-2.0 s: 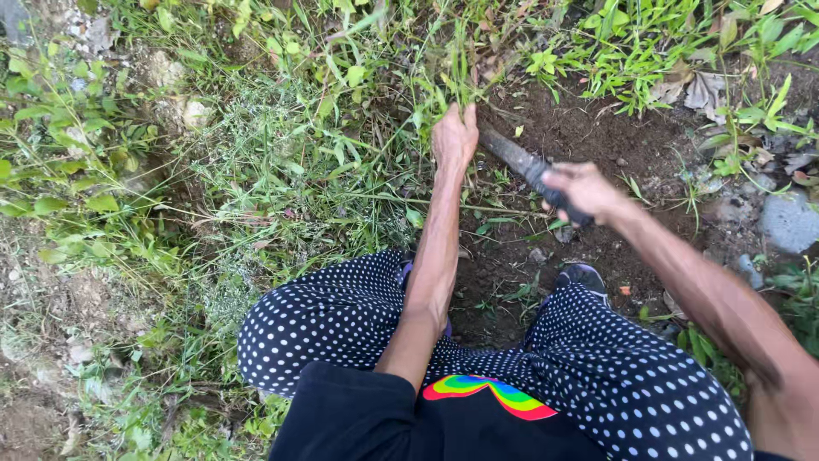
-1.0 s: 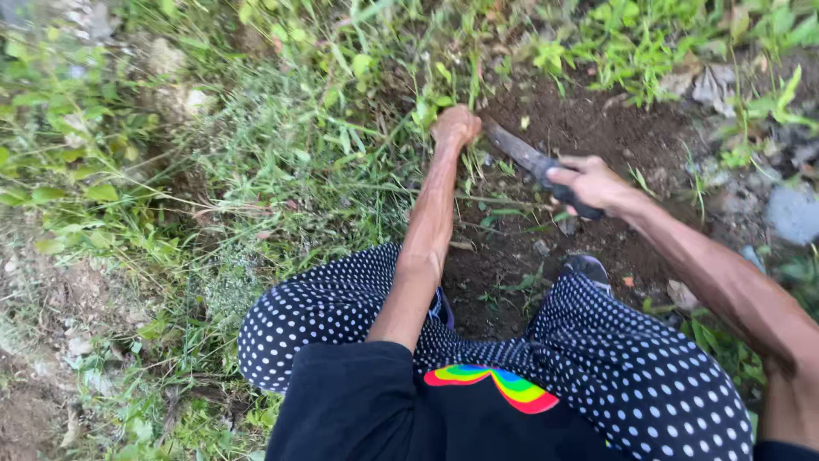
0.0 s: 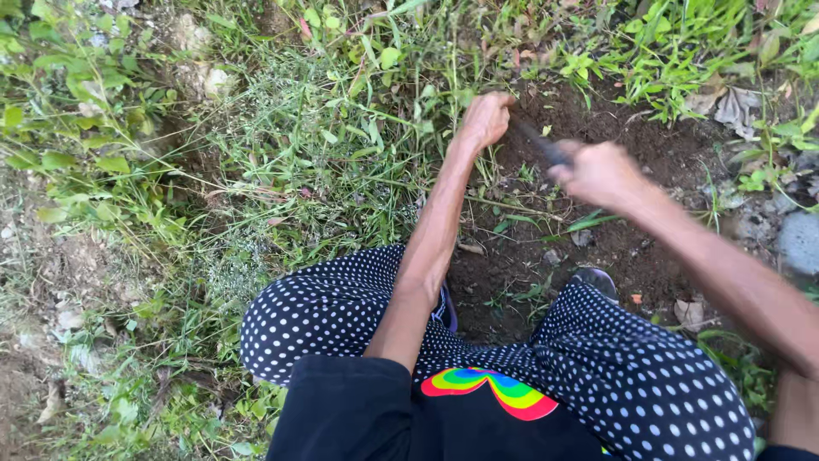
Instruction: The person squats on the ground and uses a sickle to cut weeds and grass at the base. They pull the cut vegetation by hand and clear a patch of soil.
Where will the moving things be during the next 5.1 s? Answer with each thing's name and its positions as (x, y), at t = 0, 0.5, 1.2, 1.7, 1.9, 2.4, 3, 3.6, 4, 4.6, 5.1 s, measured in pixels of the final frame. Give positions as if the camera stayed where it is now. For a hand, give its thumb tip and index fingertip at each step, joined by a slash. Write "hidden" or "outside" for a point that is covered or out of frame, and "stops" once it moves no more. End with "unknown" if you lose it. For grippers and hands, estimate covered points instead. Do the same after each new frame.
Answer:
sickle with black handle: (550, 151) (512, 182) (550, 181) (563, 160) (556, 142) (549, 160) (601, 160) (551, 153) (548, 150) (536, 139) (550, 149)
left hand: (500, 111)/(510, 102) (464, 100)/(462, 79) (468, 152)/(457, 156) (491, 90)/(501, 60) (480, 89)/(477, 72) (486, 96)/(480, 102) (478, 120)/(464, 100) (508, 96)/(481, 99) (484, 87)/(475, 95) (502, 88)/(474, 105) (481, 93)/(470, 100)
right hand: (563, 176)/(562, 156) (527, 192)/(525, 178) (573, 205)/(568, 179) (585, 170)/(578, 167) (576, 145)/(563, 150) (569, 155)/(559, 152) (617, 175)/(610, 164) (561, 158)/(556, 155) (562, 156)/(559, 149) (548, 153)/(553, 145) (569, 158)/(561, 155)

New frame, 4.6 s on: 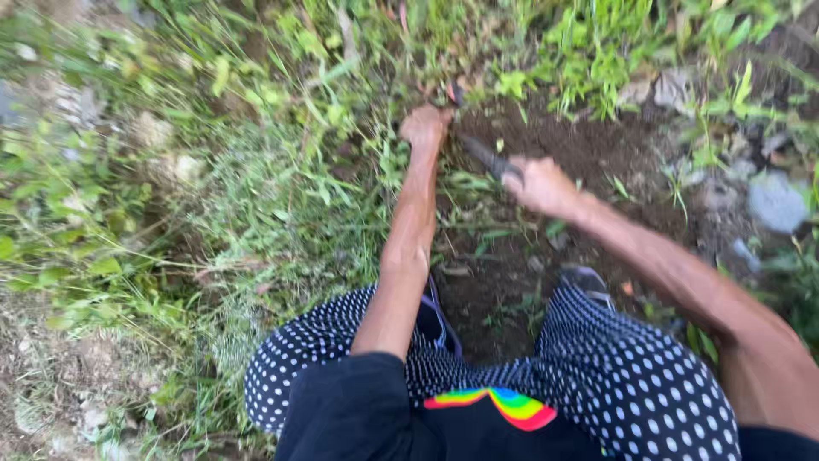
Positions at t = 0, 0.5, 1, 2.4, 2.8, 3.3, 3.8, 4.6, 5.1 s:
sickle with black handle: (494, 161) (508, 169) (560, 160) (530, 190) (523, 155) (522, 156) (506, 153) (557, 180) (531, 147)
left hand: (460, 115)/(437, 134) (441, 122)/(433, 130) (470, 157)/(434, 153) (493, 106)/(498, 104) (438, 79)/(438, 65) (461, 88)/(455, 97) (465, 113)/(463, 129) (477, 94)/(475, 75) (502, 130)/(490, 144)
right hand: (507, 174)/(512, 164) (526, 175)/(520, 172) (580, 166)/(572, 155) (552, 214)/(549, 192) (542, 161)/(531, 160) (540, 164)/(527, 168) (516, 170)/(520, 142) (579, 191)/(563, 193) (538, 179)/(549, 155)

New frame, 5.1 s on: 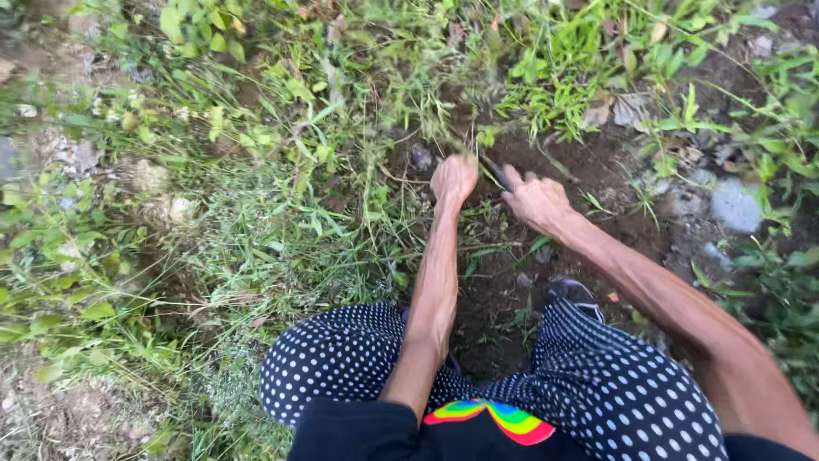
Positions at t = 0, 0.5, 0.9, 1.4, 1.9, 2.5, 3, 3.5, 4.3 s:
sickle with black handle: (495, 170) (506, 171) (518, 182) (521, 182) (534, 187) (550, 203) (545, 207) (546, 186) (526, 177)
left hand: (468, 156)/(460, 171) (462, 95)/(466, 94) (496, 121)/(491, 104) (475, 120)/(474, 130) (477, 128)/(465, 120) (475, 114)/(469, 116) (472, 110)/(463, 112) (463, 117)/(462, 115) (483, 113)/(483, 111)
right hand: (506, 199)/(513, 175) (522, 183)/(511, 186) (535, 197)/(527, 198) (533, 194)/(530, 192) (546, 197)/(539, 196) (561, 209)/(551, 208) (563, 217)/(552, 219) (556, 201)/(556, 193) (532, 195)/(541, 188)

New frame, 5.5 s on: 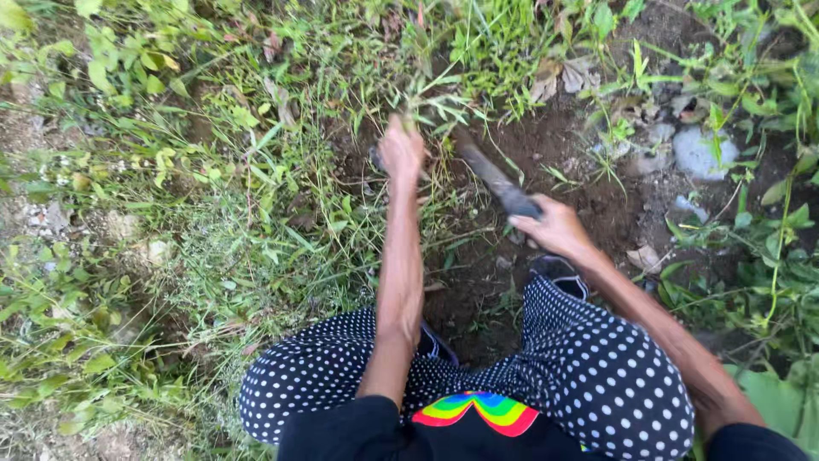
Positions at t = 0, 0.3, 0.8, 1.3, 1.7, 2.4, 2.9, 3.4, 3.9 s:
sickle with black handle: (500, 187) (547, 192) (556, 209) (552, 194) (549, 170) (534, 177) (499, 180) (453, 231) (472, 242)
bunch of grass and weeds: hidden hidden hidden hidden hidden hidden (445, 120) (398, 181) (397, 181)
left hand: (410, 117)/(407, 121) (500, 118)/(504, 102) (589, 150)/(576, 157) (535, 118)/(536, 102) (524, 91)/(520, 101) (473, 114)/(455, 92) (458, 127)/(451, 142) (395, 205)/(383, 171) (439, 266)/(445, 230)
right hand: (515, 224)/(527, 206) (552, 225)/(551, 214) (559, 219)/(554, 220) (557, 214)/(565, 212) (555, 186)/(553, 189) (542, 205)/(543, 205) (504, 202)/(515, 190) (460, 249)/(463, 243) (480, 260)/(484, 248)

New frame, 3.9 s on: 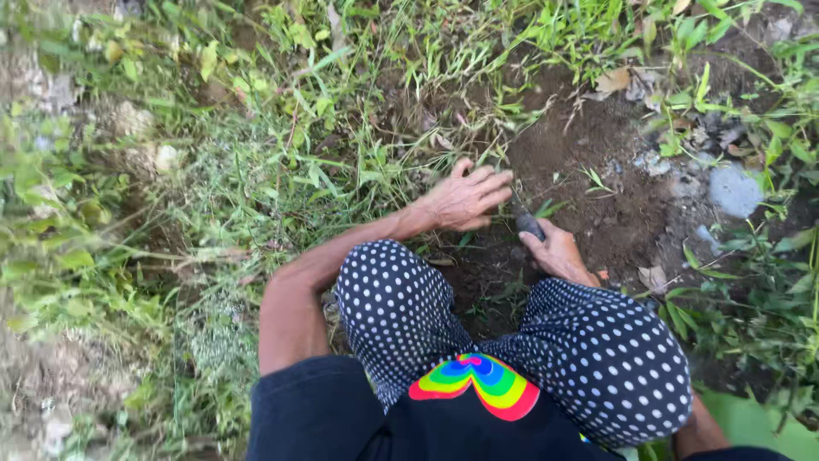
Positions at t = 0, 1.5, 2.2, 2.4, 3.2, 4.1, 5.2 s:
sickle with black handle: (522, 218) (640, 193) (722, 124) outside outside (783, 90) outside
left hand: (489, 229)/(507, 196) (478, 102)/(453, 94) (594, 177)/(596, 176) (593, 194)/(596, 189) (631, 157)/(626, 158) (651, 172)/(661, 138) (681, 171)/(707, 134)
right hand: (526, 237)/(531, 228) (644, 216)/(671, 213) (776, 79)/(782, 60) outside outside outside outside

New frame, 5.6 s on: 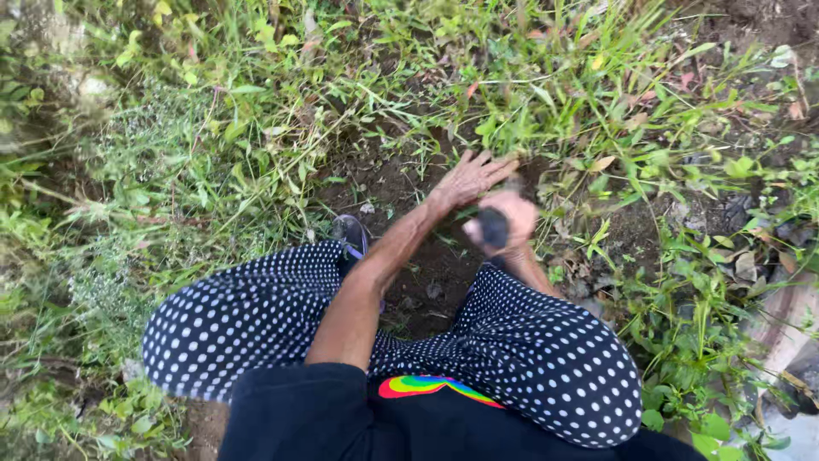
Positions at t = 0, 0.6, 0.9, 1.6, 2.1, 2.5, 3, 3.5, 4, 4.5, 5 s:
sickle with black handle: (494, 225) (593, 153) (588, 170) (604, 175) (489, 204) (672, 181) (607, 165) (557, 134) (621, 198) (570, 162) (624, 151)
left hand: (497, 194)/(517, 161) (500, 198)/(515, 173) (504, 187)/(505, 173) (514, 223)/(518, 180) (482, 179)/(473, 181) (413, 192)/(415, 160) (468, 164)/(455, 147) (468, 173)/(462, 164) (438, 182)/(424, 156) (479, 163)/(476, 156) (409, 135)/(404, 148)
right hand: (484, 219)/(499, 203) (625, 123)/(617, 128) (632, 144)/(620, 151) (645, 148)/(645, 150) (488, 197)/(517, 181) (656, 170)/(679, 159) (655, 152)/(654, 145) (594, 112)/(602, 106) (642, 202)/(665, 171) (618, 133)/(603, 141) (694, 147)/(677, 134)

